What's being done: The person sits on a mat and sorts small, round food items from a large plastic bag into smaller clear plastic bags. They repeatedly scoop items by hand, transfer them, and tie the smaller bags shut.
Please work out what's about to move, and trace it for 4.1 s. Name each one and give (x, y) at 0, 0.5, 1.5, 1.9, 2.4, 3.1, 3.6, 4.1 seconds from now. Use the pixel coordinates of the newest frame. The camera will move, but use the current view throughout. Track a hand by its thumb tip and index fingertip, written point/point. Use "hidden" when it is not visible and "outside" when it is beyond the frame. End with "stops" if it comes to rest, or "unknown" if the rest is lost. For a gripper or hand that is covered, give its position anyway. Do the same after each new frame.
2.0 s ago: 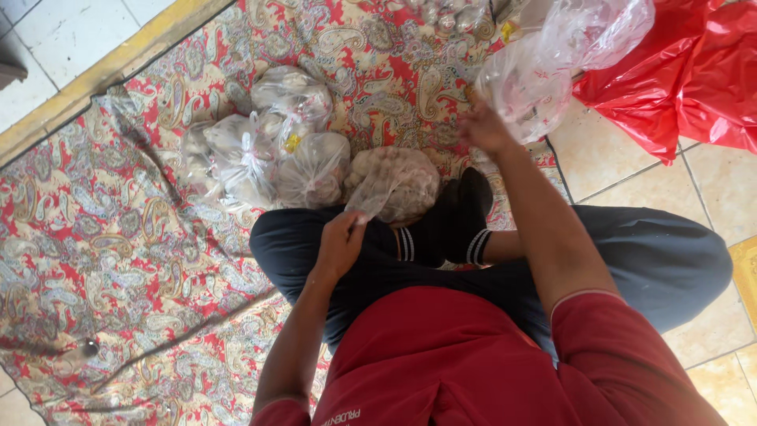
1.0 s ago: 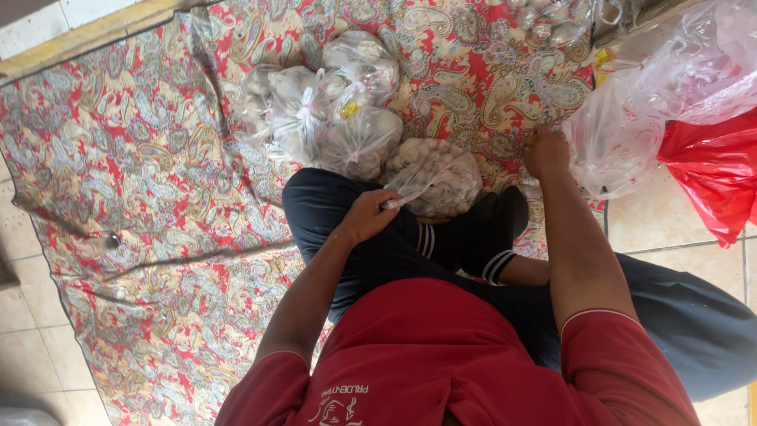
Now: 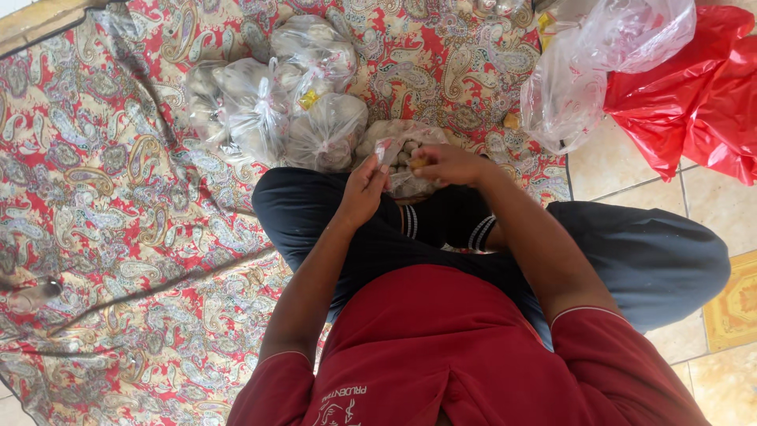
clear plastic bag of small round food items: (405, 154) (409, 157) (408, 153) (417, 154) (422, 159) (419, 150) (424, 153) (408, 149)
small tan food piece: (511, 121) (511, 121) (511, 121) (523, 108) hidden hidden hidden hidden
small yellow-brown food piece: hidden hidden (481, 95) (481, 95) (482, 95) (414, 174) hidden hidden
left hand: (386, 168)/(390, 150) (386, 172)/(389, 147) (385, 172)/(386, 146) (378, 177)/(384, 174) (385, 179)/(391, 180) (391, 163)/(393, 141) (392, 146)/(397, 134) (413, 146)/(411, 148)
right hand: (421, 171)/(417, 161) (492, 127)/(502, 122) (417, 174)/(418, 162) (501, 123)/(513, 107) (488, 118)/(485, 96) (429, 175)/(418, 164) (460, 188)/(458, 181) (423, 186)/(415, 174)

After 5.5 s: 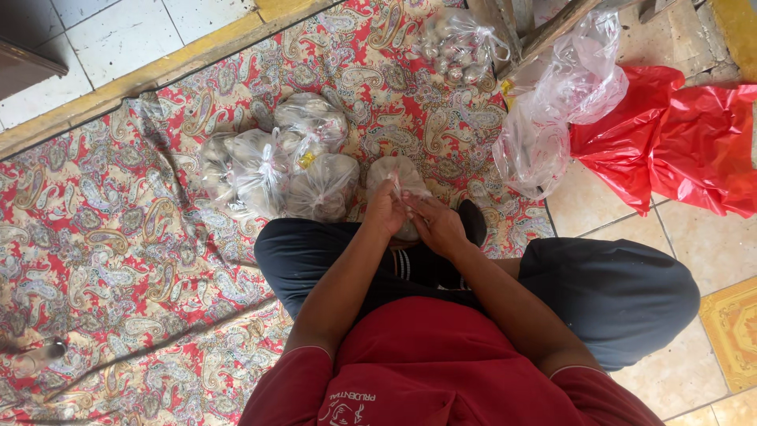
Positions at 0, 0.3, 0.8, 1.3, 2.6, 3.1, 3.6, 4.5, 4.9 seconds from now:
clear plastic bag of small round food items: (396, 189) (404, 184) (394, 198) (400, 196) (397, 195) (394, 195) (396, 196) (389, 204) (386, 201)
left hand: (392, 179)/(399, 181) (414, 211)/(416, 189) (398, 213)/(394, 193) (400, 219)/(398, 199) (403, 206)/(400, 214) (395, 210)/(386, 218) (397, 193)/(406, 200) (398, 208)/(393, 191) (390, 222)/(404, 196)
right hand: (411, 218)/(407, 203) (415, 210)/(410, 211) (413, 222)/(416, 197) (412, 226)/(414, 212) (422, 213)/(422, 212) (422, 212)/(422, 212) (403, 203)/(393, 197) (401, 214)/(399, 222) (398, 221)/(399, 221)

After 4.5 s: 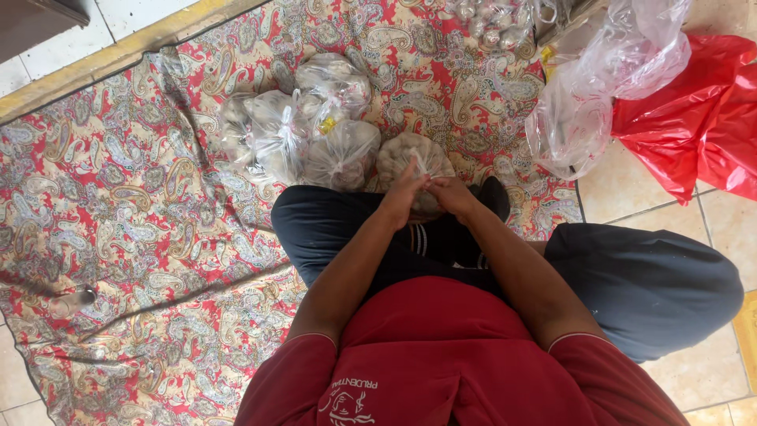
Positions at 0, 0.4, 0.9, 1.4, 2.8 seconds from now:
clear plastic bag of small round food items: (414, 170) (412, 167) (417, 169) (431, 183) outside
left hand: (424, 175)/(419, 157) (414, 189)/(430, 163) (416, 183)/(418, 159) (421, 155)/(424, 147) (507, 14)/outside
right hand: (425, 182)/(423, 190) (422, 189)/(423, 189) (497, 182)/(496, 144) (555, 149)/(560, 113) (579, 172)/(582, 127)

